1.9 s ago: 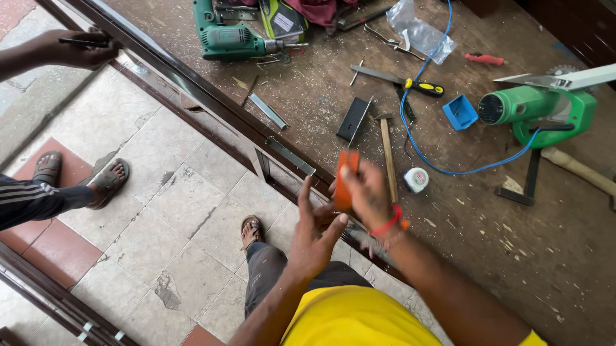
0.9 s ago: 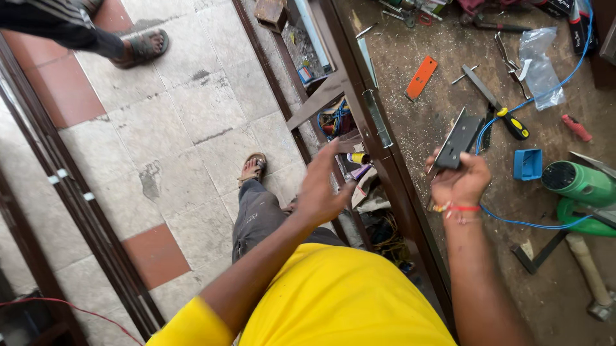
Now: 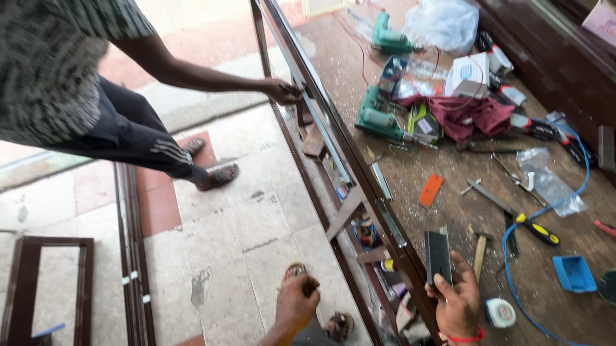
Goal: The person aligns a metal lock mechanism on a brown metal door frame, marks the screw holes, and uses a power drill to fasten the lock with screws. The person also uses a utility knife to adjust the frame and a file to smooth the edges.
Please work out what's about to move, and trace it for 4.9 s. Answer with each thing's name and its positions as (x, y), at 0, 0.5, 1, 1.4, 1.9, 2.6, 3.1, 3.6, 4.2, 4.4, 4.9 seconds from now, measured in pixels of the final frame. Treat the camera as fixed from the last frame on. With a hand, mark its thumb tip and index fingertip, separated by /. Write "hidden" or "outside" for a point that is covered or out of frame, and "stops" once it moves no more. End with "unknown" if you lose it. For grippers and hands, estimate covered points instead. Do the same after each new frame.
black metal lock mechanism: (439, 259) (429, 246) (420, 233) (409, 234) (395, 220) (405, 234) (403, 235) (403, 234) (402, 230) (402, 225) (445, 227)

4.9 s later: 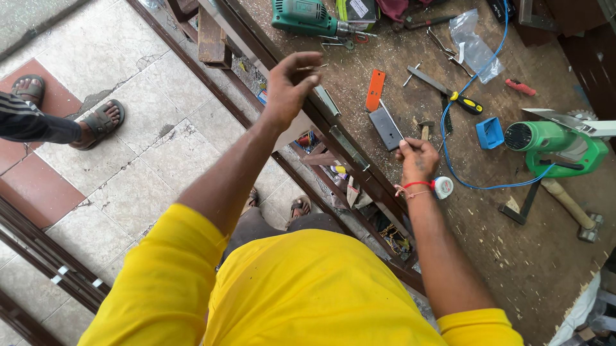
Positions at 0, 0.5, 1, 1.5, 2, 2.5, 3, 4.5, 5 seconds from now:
file with yellow and black handle: (448, 91) (448, 91) (441, 90) (411, 189) (396, 190) (388, 190) (382, 183) stops
brown metal door frame: (346, 151) (351, 147) (344, 151) (340, 147) (324, 128) (317, 114) (316, 112) (314, 105) (313, 105)
left hand: (320, 77)/(323, 53) (296, 117)/(293, 89) (299, 127)/(296, 96) (287, 77)/(245, 42) (291, 81)/(252, 49) (291, 90)/(254, 51) (290, 93)/(256, 56) (288, 86)/(251, 48) (289, 88)/(251, 50)
right hand: (398, 130)/(404, 125) (422, 141)/(427, 133) (441, 95)/(453, 84) (434, 191)/(406, 185) (398, 190)/(381, 190) (388, 192)/(369, 192) (379, 183)/(360, 185) stops

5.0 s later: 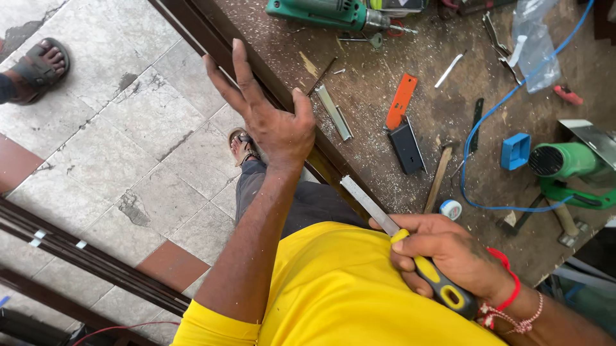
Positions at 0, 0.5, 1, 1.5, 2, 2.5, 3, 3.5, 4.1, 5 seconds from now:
file with yellow and black handle: (398, 235) (394, 235) (388, 228) (397, 235) (403, 239) (389, 228) (389, 229) (398, 236) (394, 233) (400, 235)

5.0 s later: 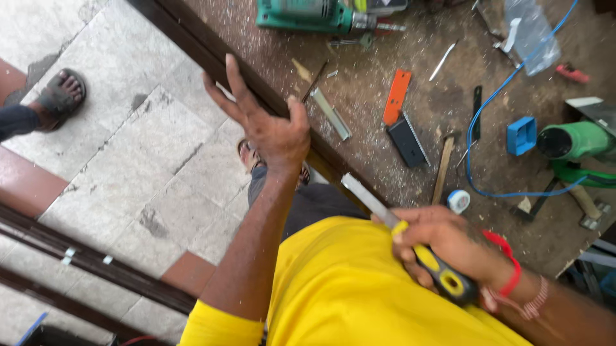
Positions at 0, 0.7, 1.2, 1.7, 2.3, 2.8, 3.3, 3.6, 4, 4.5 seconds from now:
black metal lock mechanism: (407, 141) (407, 141) (407, 141) (407, 141) (407, 141) (398, 137) (369, 181) (362, 180) (368, 185) (370, 190)
file with yellow and black handle: (398, 228) (390, 218) (391, 219) (472, 111) (442, 110) (446, 118) stops
brown metal door frame: (327, 162) (326, 164) (325, 163) (356, 186) (349, 181) (347, 174) (355, 192) stops
left hand: (285, 103)/(228, 65) (282, 102)/(223, 58) (283, 102)/(224, 61) (279, 87)/(222, 41) (296, 122)/(247, 82) (298, 114)/(270, 76) (343, 171)/(360, 149) (342, 170)/(357, 157) (346, 170)/(361, 159) (344, 168)/(357, 156)
right hand: (403, 233)/(376, 224) (394, 229)/(371, 221) (394, 227)/(372, 219) (456, 126)/(460, 98) (433, 123)/(450, 101) (390, 146)/(409, 122) (380, 193)/(385, 178) (373, 196)/(382, 179) (375, 198)/(387, 186) (371, 198)/(386, 191)

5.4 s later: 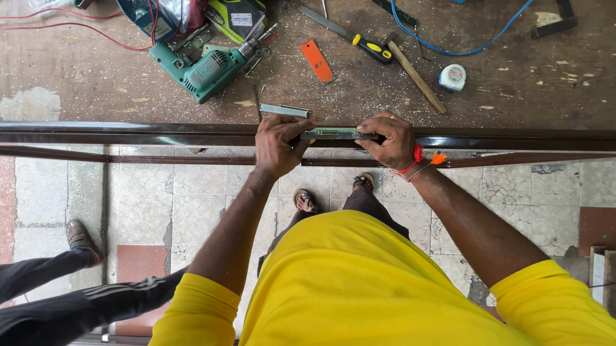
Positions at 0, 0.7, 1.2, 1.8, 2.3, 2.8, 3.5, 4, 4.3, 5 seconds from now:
black metal lock mechanism: (334, 135) (334, 134) (334, 133) (333, 134) (334, 135) (331, 136) (338, 136) (338, 137) (337, 137) (343, 125)
left hand: (314, 138)/(313, 124) (315, 138)/(314, 124) (316, 139)/(316, 125) (314, 138)/(316, 125) (317, 137)/(315, 127) (312, 143)/(313, 128) (309, 138)/(310, 130) (304, 141)/(304, 132) (300, 141)/(299, 132) (310, 121)/(310, 112)
right hand: (354, 140)/(359, 129) (356, 141)/(359, 133) (355, 141)/(358, 133) (357, 140)/(361, 133) (353, 140)/(357, 134) (352, 141)/(359, 138) (364, 138)/(368, 131) (370, 147)/(371, 133) (370, 144)/(370, 133) (389, 113)/(387, 108)

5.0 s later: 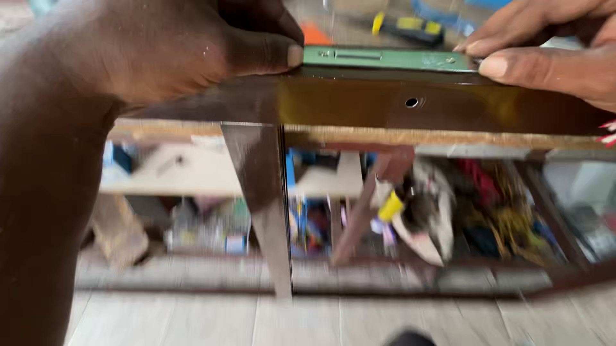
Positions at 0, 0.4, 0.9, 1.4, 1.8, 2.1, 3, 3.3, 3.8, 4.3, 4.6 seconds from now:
black metal lock mechanism: (387, 60) (394, 21) (405, 6) (397, 4) (398, 3) outside (408, 6) (435, 19) (369, 59) (371, 111) (373, 131)
left hand: (307, 57)/(307, 50) (289, 24)/outside (298, 7)/outside (310, 8)/outside (295, 4)/outside outside (318, 10)/(312, 5) (375, 19)/outside (269, 68)/(268, 57) (284, 118)/(283, 99) (281, 140)/(278, 129)
right hand: (479, 62)/(470, 55) (505, 19)/(489, 2) (514, 3)/outside (512, 1)/outside outside outside (515, 4)/outside (499, 25)/(474, 3) (470, 72)/(454, 51) (455, 122)/(458, 99) (460, 141)/(453, 115)

